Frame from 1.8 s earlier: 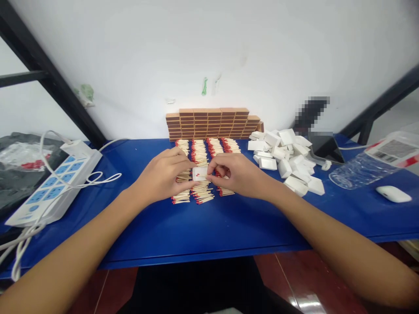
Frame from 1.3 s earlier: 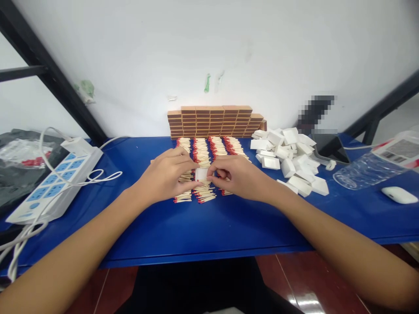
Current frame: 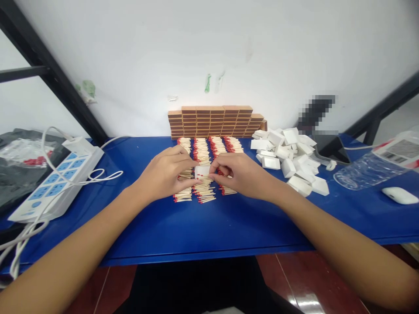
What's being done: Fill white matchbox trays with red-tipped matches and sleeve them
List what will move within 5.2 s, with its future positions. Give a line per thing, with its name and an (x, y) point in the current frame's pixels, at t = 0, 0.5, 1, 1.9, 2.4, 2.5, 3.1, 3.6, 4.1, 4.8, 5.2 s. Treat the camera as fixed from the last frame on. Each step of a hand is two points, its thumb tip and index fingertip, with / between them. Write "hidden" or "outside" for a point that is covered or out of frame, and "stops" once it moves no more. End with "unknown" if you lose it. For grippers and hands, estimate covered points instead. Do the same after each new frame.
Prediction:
small bunch of red-tipped matches: hidden hidden (205, 200) (204, 195) (203, 175) (203, 175) (200, 170) (200, 171) hidden hidden hidden
small bunch of red-tipped matches: hidden hidden hidden hidden hidden hidden (203, 197) (204, 197) (204, 172) hidden hidden
left hand: (203, 183)/(200, 168) (203, 184)/(201, 169) (198, 179)/(197, 164) (197, 178)/(195, 164) (202, 182)/(199, 167) (202, 182)/(200, 167) (196, 177)/(195, 163) (196, 177)/(194, 163) (202, 181)/(198, 167) (199, 180)/(195, 166) (198, 179)/(195, 166)
right hand: (211, 176)/(214, 178) (209, 174)/(211, 176) (214, 191)/(213, 193) (215, 194)/(213, 197) (210, 173)/(212, 176) (211, 174)/(212, 176) (212, 190)/(210, 194) (211, 197)/(212, 201) (210, 172)/(214, 176) (210, 184)/(210, 187) (214, 193)/(211, 197)

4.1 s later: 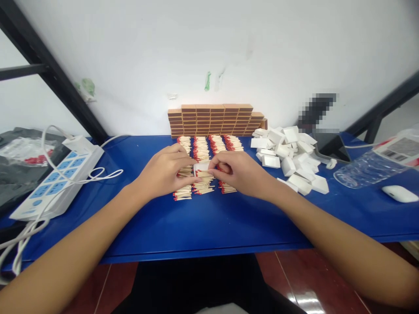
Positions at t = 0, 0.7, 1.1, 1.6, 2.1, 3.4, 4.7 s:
small bunch of red-tipped matches: hidden hidden (203, 192) (203, 184) (203, 169) hidden hidden
small bunch of red-tipped matches: hidden hidden hidden hidden hidden (201, 192) (204, 171)
right hand: (210, 171)/(214, 175) (210, 182)/(210, 185) (214, 191)/(211, 196) (210, 184)/(211, 186) (210, 168)/(212, 170) (210, 193)/(210, 197) (208, 173)/(210, 175)

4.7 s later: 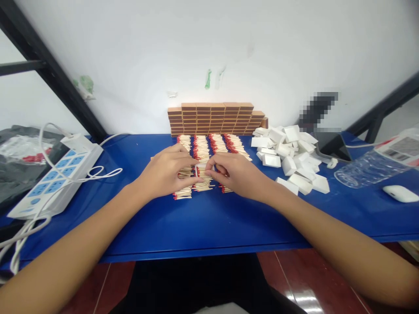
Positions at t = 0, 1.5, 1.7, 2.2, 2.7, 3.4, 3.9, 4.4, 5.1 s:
right hand: (208, 172)/(210, 174) (208, 177)/(212, 180) (207, 173)/(212, 175) (210, 172)/(212, 175) (205, 191)/(204, 194) (206, 189)/(206, 193) (208, 192)/(206, 193) (210, 192)/(210, 195) (211, 189)/(211, 192)

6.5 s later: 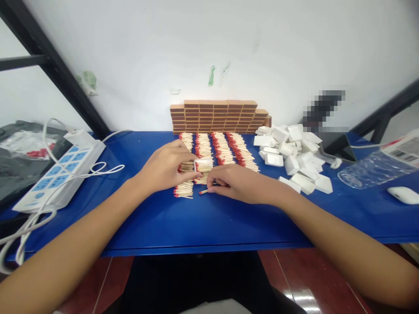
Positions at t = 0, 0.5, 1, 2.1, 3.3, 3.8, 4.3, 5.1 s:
red-tipped match: (205, 191) (206, 166) hidden hidden hidden hidden hidden hidden
small bunch of red-tipped matches: hidden hidden hidden (206, 185) (205, 174) (205, 168) hidden hidden
small bunch of red-tipped matches: hidden hidden hidden hidden hidden hidden (201, 184) (205, 173)
right hand: (212, 189)/(212, 192) (212, 167)/(214, 169) (216, 176)/(219, 179) (214, 183)/(217, 188) (211, 173)/(214, 176) (212, 171)/(215, 173) (208, 186)/(206, 189) (214, 176)/(215, 180)

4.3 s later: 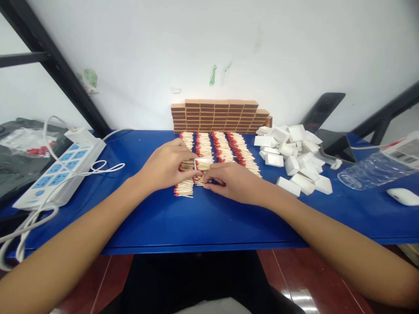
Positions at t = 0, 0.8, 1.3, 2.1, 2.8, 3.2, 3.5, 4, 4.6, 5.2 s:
small bunch of red-tipped matches: (201, 183) (206, 172) (206, 167) (207, 163) hidden hidden hidden hidden hidden hidden
small bunch of red-tipped matches: hidden hidden hidden hidden (204, 184) (204, 185) (204, 186) (200, 186) (211, 177) (208, 166)
left hand: (200, 173)/(198, 160) (201, 174)/(198, 163) (205, 179)/(202, 164) (206, 178)/(202, 165) (199, 167)/(195, 157) (200, 169)/(195, 157) (200, 169)/(195, 158) (199, 169)/(195, 158) (201, 172)/(196, 161) (208, 180)/(204, 164)
right hand: (209, 185)/(206, 188) (214, 176)/(216, 180) (215, 169)/(216, 172) (213, 166)/(216, 169) (212, 183)/(212, 185) (212, 182)/(212, 184) (211, 183)/(209, 186) (210, 184)/(209, 188) (222, 179)/(224, 182) (218, 167)/(220, 170)

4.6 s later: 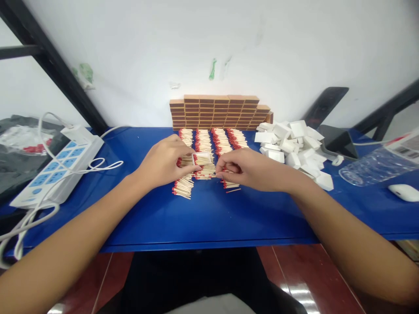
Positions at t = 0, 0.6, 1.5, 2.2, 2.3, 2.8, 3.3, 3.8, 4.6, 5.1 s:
white matchbox tray: (202, 159) (206, 164) (207, 167) (207, 164) (206, 165) (207, 165) (208, 167) (208, 166) (202, 157) (203, 157)
small bunch of red-tipped matches: (210, 174) (207, 163) (206, 165) (208, 164) (208, 165) hidden hidden hidden hidden hidden
left hand: (200, 169)/(195, 158) (208, 177)/(203, 161) (210, 179)/(205, 163) (208, 176)/(201, 162) (208, 177)/(202, 162) (208, 177)/(204, 161) (210, 180)/(206, 165) (210, 179)/(207, 165) (202, 165)/(195, 155) (199, 164)/(194, 153)
right hand: (222, 176)/(224, 179) (218, 164)/(220, 167) (212, 166)/(215, 168) (218, 166)/(224, 169) (216, 167)/(223, 170) (214, 165)/(219, 162) (211, 168)/(217, 168) (212, 166)/(219, 167) (216, 182)/(216, 184) (210, 179)/(207, 180)

